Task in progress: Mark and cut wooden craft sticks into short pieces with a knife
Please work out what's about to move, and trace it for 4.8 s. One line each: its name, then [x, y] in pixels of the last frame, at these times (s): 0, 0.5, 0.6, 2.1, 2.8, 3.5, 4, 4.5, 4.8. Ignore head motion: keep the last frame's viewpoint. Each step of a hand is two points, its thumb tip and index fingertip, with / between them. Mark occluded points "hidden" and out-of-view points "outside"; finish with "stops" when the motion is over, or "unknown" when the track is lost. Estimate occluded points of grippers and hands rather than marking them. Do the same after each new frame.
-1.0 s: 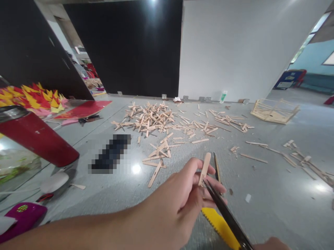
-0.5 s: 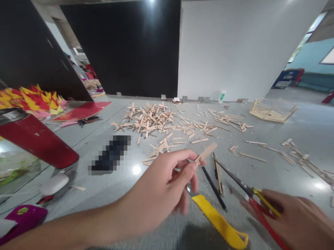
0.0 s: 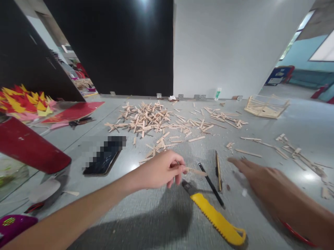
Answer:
wooden craft stick: [192, 170] [189, 176] [190, 176] [195, 177] [193, 166] [193, 166] [193, 166] [192, 163] [192, 163]
slim craft knife: [219, 172] [201, 163] hidden [202, 167] [198, 169] [198, 173] stops
left hand: [188, 169]/[181, 181] [184, 175]/[178, 183] [184, 175]/[178, 183] [201, 182]/[198, 193] [194, 174]/[193, 192] [190, 177]/[189, 193] [192, 176]/[189, 194] [193, 169]/[194, 189] [198, 166]/[202, 187]
right hand: [243, 170]/[235, 173] [215, 171]/[206, 170] [215, 179]/[200, 173] [211, 180]/[204, 171] [213, 188]/[199, 179] [217, 194]/[196, 176] [201, 184]/[194, 190] [202, 180]/[194, 182] [205, 185]/[196, 174]

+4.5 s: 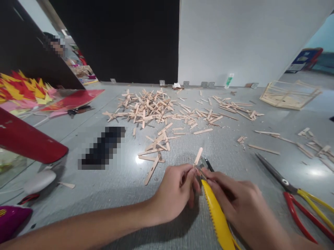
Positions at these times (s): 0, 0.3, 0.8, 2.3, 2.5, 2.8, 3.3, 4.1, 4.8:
wooden craft stick: [197, 160] [198, 161] [201, 156] [205, 156] [206, 156] [207, 156] [209, 156] [211, 161] [213, 161]
slim craft knife: [206, 178] [209, 179] [214, 179] [217, 178] [217, 177] [218, 175] [220, 173] [216, 174] [256, 164]
left hand: [199, 167]/[199, 189] [206, 165]/[208, 189] [199, 168]/[203, 180] [205, 168]/[208, 187] [209, 165]/[216, 190] [207, 165]/[211, 185] [210, 162]/[209, 186] [206, 162]/[206, 189] [207, 164]/[208, 189]
right hand: [209, 181]/[200, 182] [213, 187]/[203, 173] [224, 184]/[208, 174] [224, 188]/[209, 173] unknown

